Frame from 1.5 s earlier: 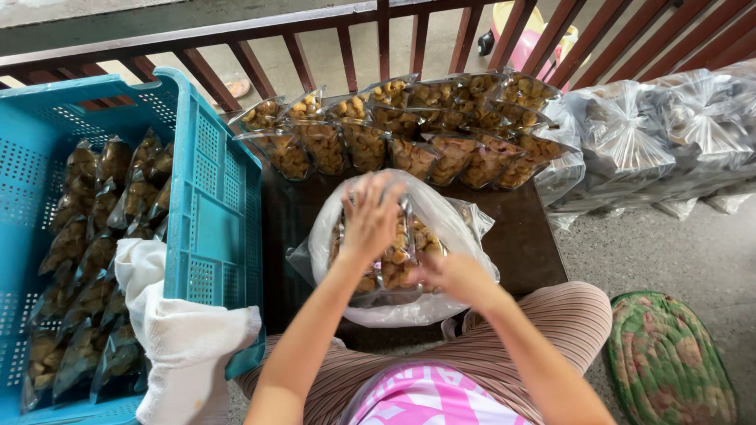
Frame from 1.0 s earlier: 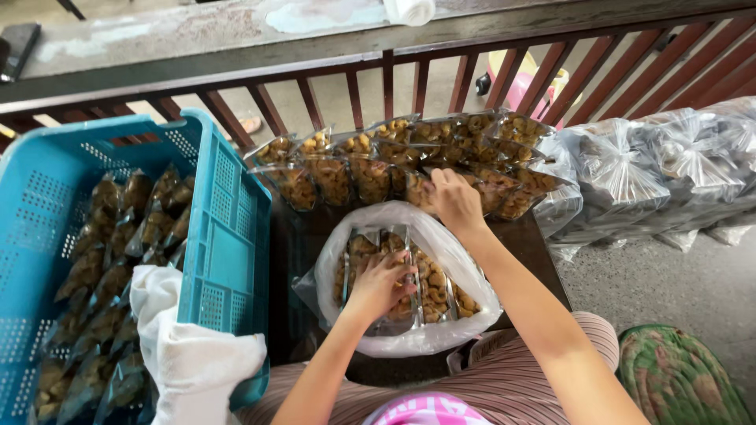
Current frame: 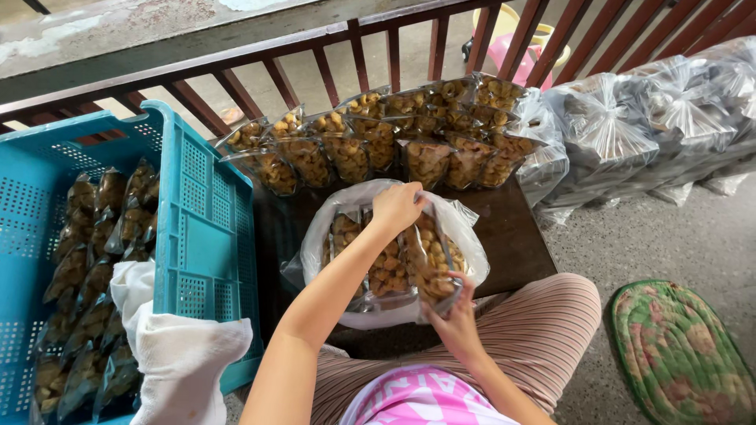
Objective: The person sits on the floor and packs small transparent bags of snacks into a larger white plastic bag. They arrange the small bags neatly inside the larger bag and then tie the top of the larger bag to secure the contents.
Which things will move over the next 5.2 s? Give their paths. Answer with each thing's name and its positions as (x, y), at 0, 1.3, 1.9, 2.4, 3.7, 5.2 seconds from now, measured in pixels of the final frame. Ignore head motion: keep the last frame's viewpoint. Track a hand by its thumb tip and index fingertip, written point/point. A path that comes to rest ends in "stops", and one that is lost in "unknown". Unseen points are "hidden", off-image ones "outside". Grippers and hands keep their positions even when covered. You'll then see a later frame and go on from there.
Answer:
large white plastic bag: (390, 254) (381, 254) (381, 254) (377, 254) (387, 246) (403, 246)
clear snack pouch: (425, 163) (492, 189) (462, 270) (429, 243) (436, 238) (436, 238)
clear snack pouch: (465, 163) (465, 163) (465, 163) (465, 163) (465, 163) (332, 223)
left hand: (426, 200)/(418, 196) (420, 260)/(420, 241) (410, 261)/(417, 241) (423, 185)/(425, 183) (425, 247)/(423, 222) (314, 222)/(322, 227)
right hand: (423, 308)/(450, 275) (536, 227)/(550, 197) (473, 319)/(493, 287) (435, 304)/(451, 282) (484, 188)/(497, 172) (320, 262)/(326, 215)

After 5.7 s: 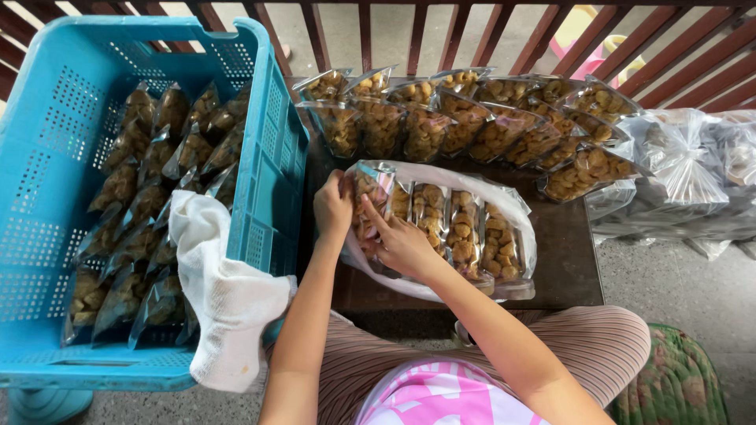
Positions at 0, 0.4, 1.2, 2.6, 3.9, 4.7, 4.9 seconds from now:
large white plastic bag: (439, 236) (437, 234) (431, 240) (434, 245) (448, 250) (438, 253) (434, 251)
clear snack pouch: (371, 210) (373, 210) (360, 234) (378, 263) stops
clear snack pouch: (585, 175) (585, 175) (585, 175) (585, 175) (595, 181) (405, 253) (402, 249)
left hand: (347, 175)/(347, 180) (350, 178)/(348, 181) (346, 193)/(345, 195) (374, 170)/(381, 190) (438, 197)/(433, 157) (367, 273)/(361, 229) (356, 268)/(358, 227)
right hand: (366, 249)/(366, 197) (360, 238)/(370, 191) (369, 233)/(353, 197) (414, 276)/(418, 266) (599, 185)/(634, 166) (402, 223)/(425, 200) (400, 230)/(423, 207)

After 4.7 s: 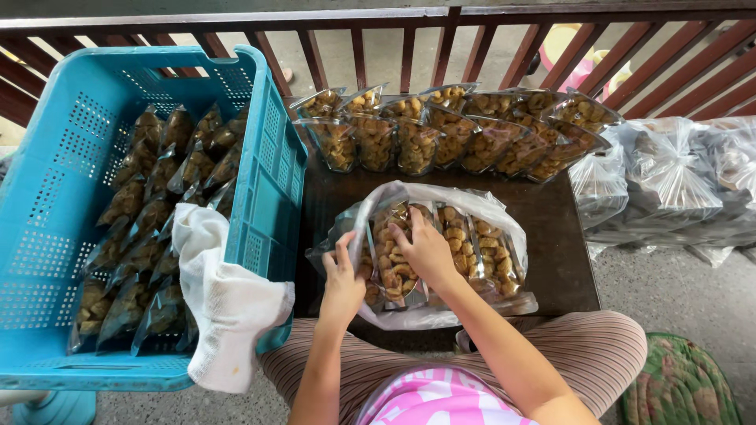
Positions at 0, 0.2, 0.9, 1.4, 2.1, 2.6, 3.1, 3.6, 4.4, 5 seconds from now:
clear snack pouch: (396, 254) (393, 251) (391, 238) stops
clear snack pouch: (562, 153) (562, 153) (562, 153) (621, 204) (430, 235) (432, 230) stops
clear snack pouch: (523, 151) (523, 151) (523, 151) (523, 151) (523, 151) (529, 151) (542, 268) (460, 220) (471, 219) (479, 228)
clear snack pouch: (488, 145) (488, 145) (488, 145) (488, 145) (488, 145) (488, 145) (488, 145) (488, 145) (567, 174) (503, 237)
left hand: (359, 274)/(353, 231) (348, 269)/(350, 229) (415, 263)/(397, 223) (413, 265)/(404, 224) (456, 285)/(435, 229) (454, 285)/(434, 228) (451, 286)/(432, 226) (483, 305)/(492, 251) (469, 293)/(503, 251) (506, 307)/(507, 252)
right hand: (392, 225)/(415, 203) (390, 232)/(413, 210) (572, 147)/(592, 125) (708, 159)/(709, 168) (422, 178)/(425, 171) (558, 143)/(566, 145) (545, 192)/(539, 195) (459, 174)/(464, 173) (619, 139)/(616, 145) (512, 185)/(521, 185)

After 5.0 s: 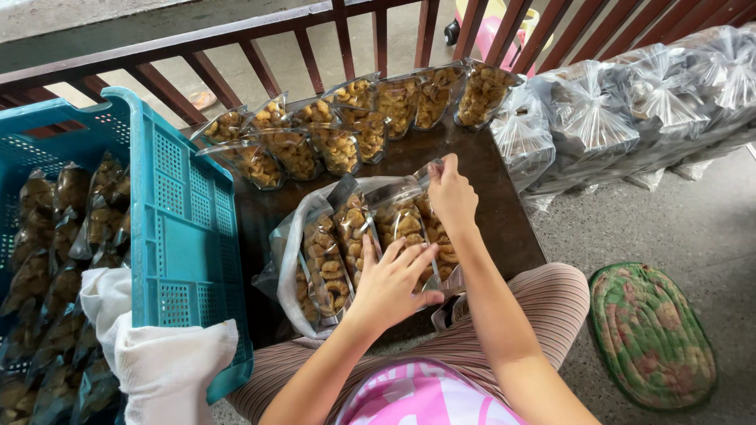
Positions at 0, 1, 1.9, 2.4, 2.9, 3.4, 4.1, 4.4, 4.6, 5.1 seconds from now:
large white plastic bag: (364, 257) (372, 252) (384, 251) (372, 247) (371, 240) (375, 232) (363, 230) (360, 237) (352, 236) (356, 241)
clear snack pouch: (439, 224) (438, 217) (428, 217) (428, 210) stops
clear snack pouch: (367, 136) (367, 136) (367, 136) (367, 136) (367, 136) (403, 82) (314, 266) (294, 270) (288, 265) (295, 263)
left hand: (442, 299)/(433, 244) (447, 293)/(460, 264) (436, 282)/(450, 255) (438, 289)/(445, 254) (280, 267)/(277, 273) (279, 265)/(287, 265) (282, 255)/(280, 253) (270, 254)/(275, 257) (281, 266)/(277, 263) (273, 282)/(270, 277)
right hand: (434, 171)/(445, 169) (449, 167)/(443, 171) (472, 245)/(465, 238) (477, 225)/(463, 226) (394, 126)/(401, 106) (433, 49)/(424, 41) (285, 197)/(282, 175) (293, 266)/(283, 227) (289, 288)/(286, 261) (286, 291)/(273, 265)

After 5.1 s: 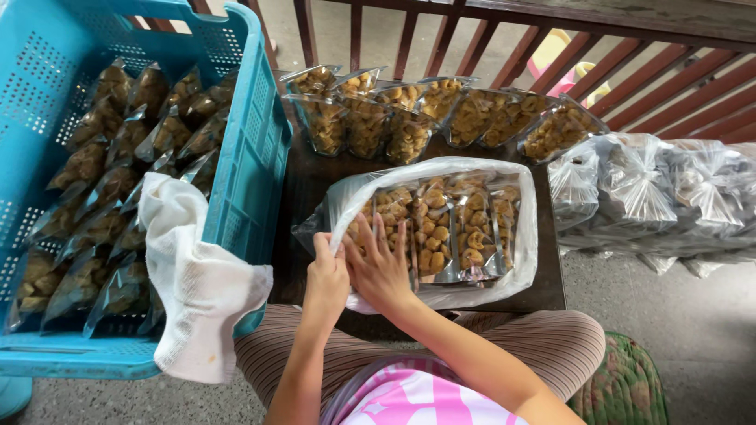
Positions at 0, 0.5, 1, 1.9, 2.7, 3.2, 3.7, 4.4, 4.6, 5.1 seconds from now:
large white plastic bag: (431, 234) (439, 234) (455, 236) (444, 224) (396, 268) (387, 283) (398, 291) (444, 224) (460, 199) (438, 201)
clear snack pouch: (506, 224) (506, 224) (506, 224) (504, 212) (506, 187) stops
clear snack pouch: (369, 236) (365, 224) (361, 212) stops
left hand: (341, 247)/(336, 242) (395, 238)/(395, 211) (484, 290)/(488, 237) (513, 214)/(520, 188) (434, 185)/(419, 168) (428, 202)/(425, 192) (458, 255)/(454, 263) (499, 259)/(521, 250) (479, 224)/(501, 217) (494, 222)/(513, 215)
right hand: (346, 260)/(343, 231) (533, 260)/(549, 254) (544, 273)/(545, 273) (544, 223)/(535, 214) (433, 325)/(422, 320) (430, 314)/(427, 304) (447, 351)/(419, 340) (503, 268)/(489, 276) (514, 241)/(504, 251) (580, 245)/(554, 258)

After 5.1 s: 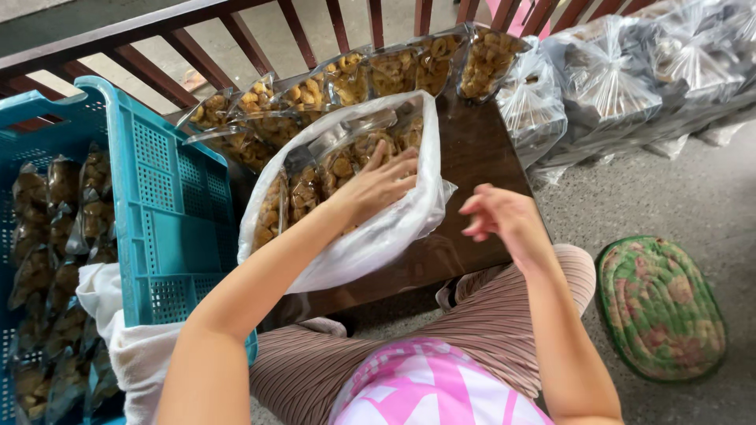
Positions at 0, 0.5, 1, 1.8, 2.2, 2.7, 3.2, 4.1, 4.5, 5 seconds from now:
large white plastic bag: (345, 192) (340, 199) (330, 202) (331, 210) (338, 215) (361, 192) (353, 205) (374, 225) (361, 225) (371, 218)
left hand: (408, 193)/(425, 179) (249, 241)/(235, 240) (249, 260)/(250, 266) (253, 253)/(245, 254) (243, 257)/(235, 253) (442, 188)/(440, 162) (407, 199)/(417, 187) (223, 231)/(235, 236) (249, 297)/(221, 253) (260, 203)/(266, 206)
right hand: (488, 190)/(471, 211) (425, 216)/(431, 199) (299, 271)/(267, 242) (346, 233)/(342, 186) (397, 201)/(398, 173) (462, 131)/(451, 128) (480, 127)/(462, 133) (502, 142)/(496, 163) (500, 189)/(487, 194) (483, 146)/(475, 144)

